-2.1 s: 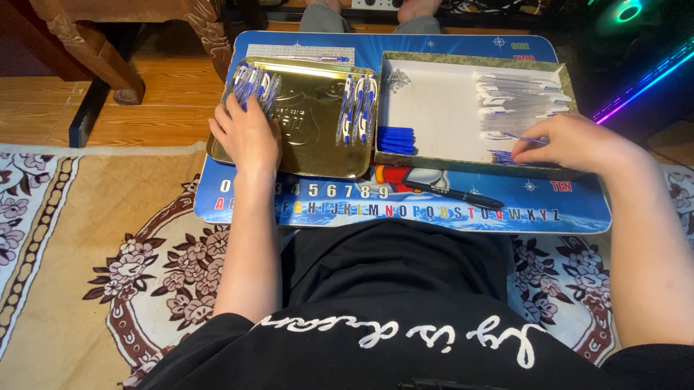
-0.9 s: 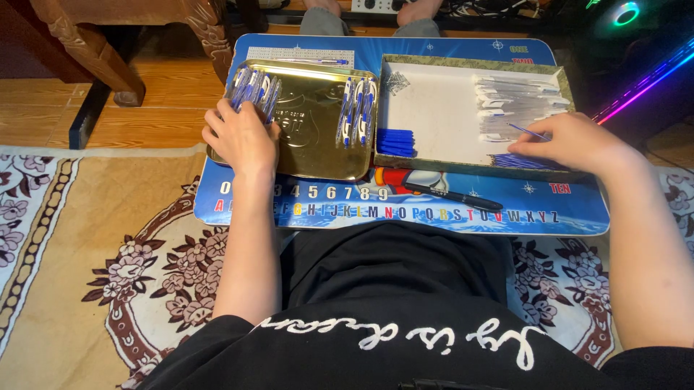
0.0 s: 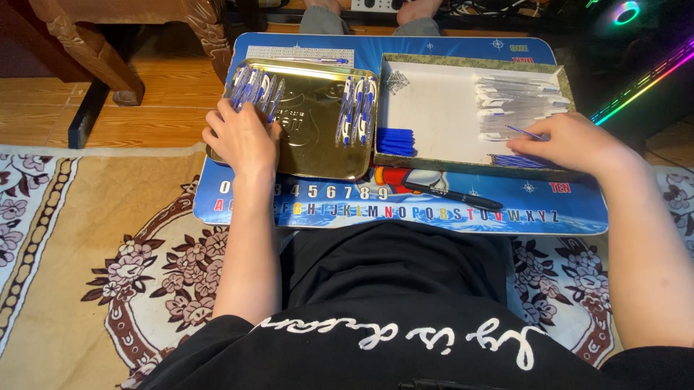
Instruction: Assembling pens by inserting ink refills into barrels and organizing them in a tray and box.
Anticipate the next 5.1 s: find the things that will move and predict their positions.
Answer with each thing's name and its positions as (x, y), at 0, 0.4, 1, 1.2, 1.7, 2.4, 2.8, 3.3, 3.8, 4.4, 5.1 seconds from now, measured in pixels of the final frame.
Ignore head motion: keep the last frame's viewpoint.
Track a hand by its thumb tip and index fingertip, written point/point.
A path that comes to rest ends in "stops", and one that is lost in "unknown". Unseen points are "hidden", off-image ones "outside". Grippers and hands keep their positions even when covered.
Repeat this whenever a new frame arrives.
thin blue ink refill: (527, 133) (528, 132) (531, 84) (524, 49) (444, 119) (441, 125) (432, 125) (433, 125) (458, 97) (464, 93) (502, 75)
clear pen with white clip: (275, 100) (277, 104) (325, 59) (351, 73) (390, 87) (389, 96) (384, 97) (382, 94) (405, 101) (405, 109) (392, 96)
blue pen plunger: hidden hidden (296, 99) (317, 90) (354, 65) (357, 76) (352, 74) (351, 71) (401, 72) (433, 91) (462, 61)
left hand: (276, 123)/(250, 116) (273, 122)/(255, 119) (312, 82)/(307, 76) (345, 80)/(348, 72) (383, 70)/(382, 99) (385, 84)/(383, 94) (383, 84)/(380, 96) (386, 81)/(380, 86) (416, 104)/(406, 91) (415, 112)/(403, 112) (398, 101)/(407, 105)
right hand: (507, 143)/(522, 155) (509, 146)/(520, 150) (499, 89)/(493, 107) (492, 59)/(463, 78) (417, 103)/(402, 100) (415, 105)/(401, 101) (409, 109)/(397, 106) (410, 102)/(397, 100) (449, 81)/(425, 88) (426, 100)/(414, 91) (474, 75)/(474, 75)

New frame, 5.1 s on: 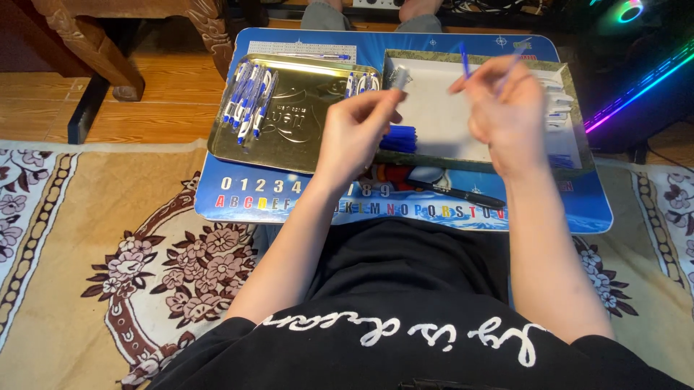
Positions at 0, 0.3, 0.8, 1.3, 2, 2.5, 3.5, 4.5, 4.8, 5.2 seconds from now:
thin blue ink refill: (505, 76) (428, 121) (411, 128) (427, 121) (511, 42) (592, 30) (562, 95) (549, 88) (589, 56) (610, 46)
clear pen with white clip: (395, 95) (374, 87) (375, 87) (369, 97) (461, 51) (563, 37) (534, 94) (534, 87) (566, 54) (594, 74)
blue pen plunger: (465, 62) (402, 138) (395, 139) hidden hidden hidden hidden hidden hidden hidden
thin blue ink refill: hidden hidden hidden hidden (405, 99) (403, 94) (397, 91) (394, 89) stops
left hand: (401, 101)/(409, 105) (374, 81)/(383, 88) (373, 80)/(384, 88) (358, 82)/(361, 76) (392, 111)/(406, 113) (389, 111)/(399, 112) (386, 107)/(396, 110) (382, 107)/(393, 109) stops
right hand: (477, 75)/(477, 75) (415, 139)/(413, 130) (401, 149)/(404, 143) (404, 127)/(392, 112) (469, 47)/(460, 46) (572, 18)/(572, 20) (557, 101)/(557, 87) (542, 93)/(539, 82) (571, 70)/(567, 51) (591, 51)/(602, 36)

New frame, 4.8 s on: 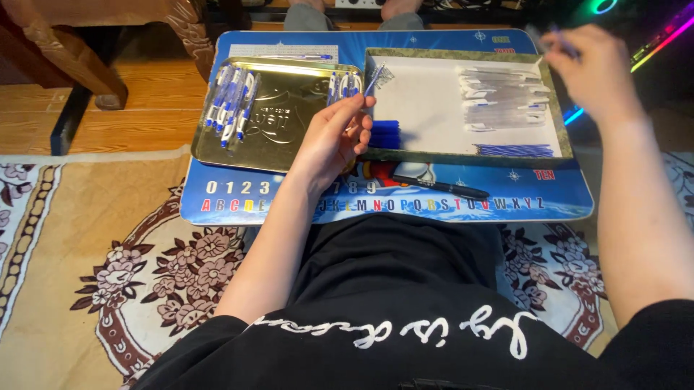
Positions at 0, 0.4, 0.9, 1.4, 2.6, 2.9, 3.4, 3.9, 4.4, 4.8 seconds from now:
thin blue ink refill: (565, 44) (584, 34) (513, 46) (422, 59) (392, 54) (402, 61) (503, 109) (506, 121) (502, 117) (460, 103)
clear pen with white clip: (542, 43) (570, 62) (497, 66) (492, 70) (492, 70) (492, 70) (492, 70) (492, 70) hidden hidden
thin blue ink refill: (372, 83) (372, 84) (372, 85) (380, 94) (354, 77) (370, 101) (503, 136) (501, 147) hidden hidden
left hand: (363, 98)/(376, 101) (364, 97)/(375, 102) (363, 99)/(376, 105) (376, 108)/(378, 111) (351, 97)/(359, 102) (368, 104)/(375, 108) (276, 98)/(285, 90) (252, 117)/(243, 103) (257, 127)/(243, 120) (240, 122)/(235, 120)
right hand: (548, 59)/(544, 41) (566, 40)/(576, 25) (507, 62)/(513, 58) (399, 77)/(383, 75) (377, 68)/(366, 72) (378, 71)/(374, 72) (488, 129)/(486, 125) (490, 142)/(494, 143) (488, 132)/(494, 131) (444, 111)/(446, 126)

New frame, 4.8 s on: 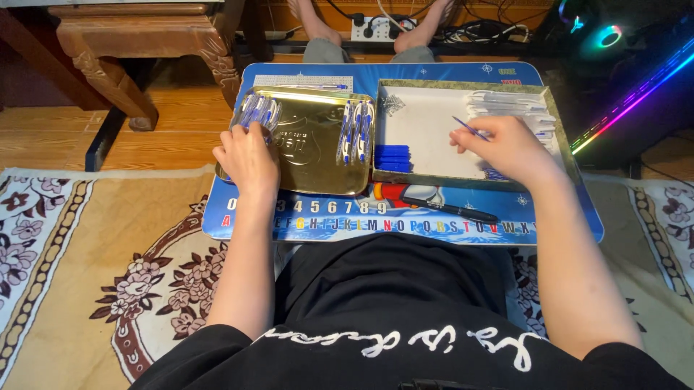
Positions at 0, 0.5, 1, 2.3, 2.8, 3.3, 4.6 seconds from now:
thin blue ink refill: (472, 129) hidden hidden hidden hidden (430, 133) (434, 130)
clear pen with white clip: hidden (290, 86) (313, 93) (335, 92) (365, 126) (388, 137) (386, 132)
blue pen plunger: hidden hidden hidden (287, 103) (336, 85) (360, 96) (368, 101)
left hand: (263, 144)/(259, 141) (294, 97)/(291, 88) (313, 102)/(316, 94) (324, 99)/(328, 88) (355, 107)/(364, 103) (381, 117)/(383, 109) (388, 120)/(383, 108)

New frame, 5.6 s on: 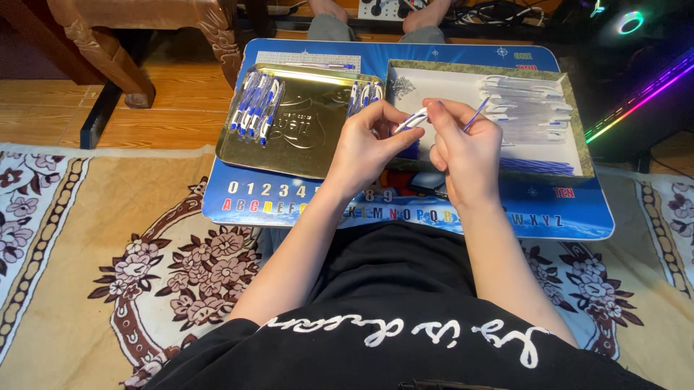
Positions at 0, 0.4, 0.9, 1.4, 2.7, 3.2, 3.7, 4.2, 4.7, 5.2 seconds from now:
thin blue ink refill: (475, 116) (527, 89) (425, 123) (418, 124) (435, 119) (441, 112) (472, 83) (575, 38) (529, 107) (532, 131)
clear pen with white clip: (403, 126) (396, 111) (380, 112) (376, 110) (373, 124) (375, 103) (430, 73) (492, 36) (514, 98) (516, 128)
blue pen plunger: (429, 108) (467, 78) (399, 137) (397, 134) (398, 132) (398, 132) hidden hidden hidden hidden
left hand: (419, 132)/(411, 121) (406, 116)/(413, 132) (378, 104)/(389, 108) (375, 104)/(388, 111) (357, 98)/(361, 90) (355, 96)/(356, 94) (391, 115)/(399, 116) (386, 113)/(394, 110) (378, 111)/(385, 107) (379, 111)/(385, 107)
right hand: (433, 105)/(428, 104) (490, 72)/(480, 74) (408, 134)/(408, 126) (402, 140)/(403, 134) (405, 128)/(404, 128) (417, 114)/(413, 99) (429, 82)/(422, 75) (526, 25)/(530, 42) (510, 99)/(514, 80) (519, 136)/(516, 126)

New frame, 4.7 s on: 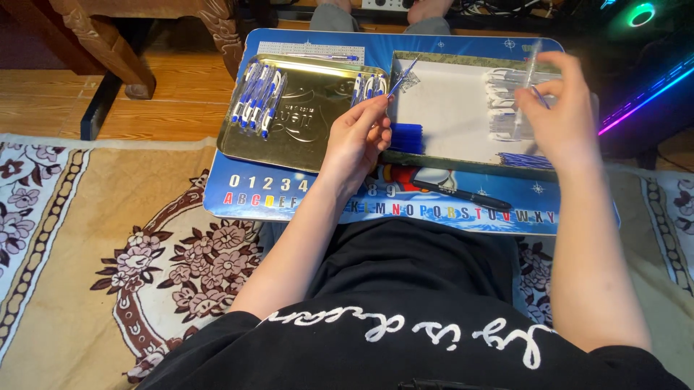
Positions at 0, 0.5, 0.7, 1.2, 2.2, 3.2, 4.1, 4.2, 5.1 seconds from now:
thin blue ink refill: (541, 99) (542, 124) (551, 122) (554, 117) (436, 47) (452, 68) (561, 140) (560, 144) (562, 120)
clear pen with white clip: (527, 89) (526, 120) (528, 121) (531, 119) (531, 119) (531, 119) (531, 119) (531, 119) hidden
thin blue ink refill: (401, 80) (402, 78) (403, 78) (406, 81) (411, 83) (404, 72) (534, 154) (536, 154) hidden
left hand: (385, 102)/(392, 98) (387, 102)/(393, 98) (387, 102)/(393, 98) (389, 103)/(395, 99) (395, 105)/(403, 113) (392, 96)/(397, 98) (316, 108)/(305, 89) (316, 108)/(304, 89) (293, 90)/(289, 56)
right hand: (522, 90)/(526, 70) (529, 128)/(526, 118) (537, 131)/(536, 119) (535, 122)/(535, 110) (400, 62)/(402, 66) (414, 76)/(396, 68) (539, 151)/(535, 147) (542, 153)/(537, 154) (523, 129)/(517, 129)

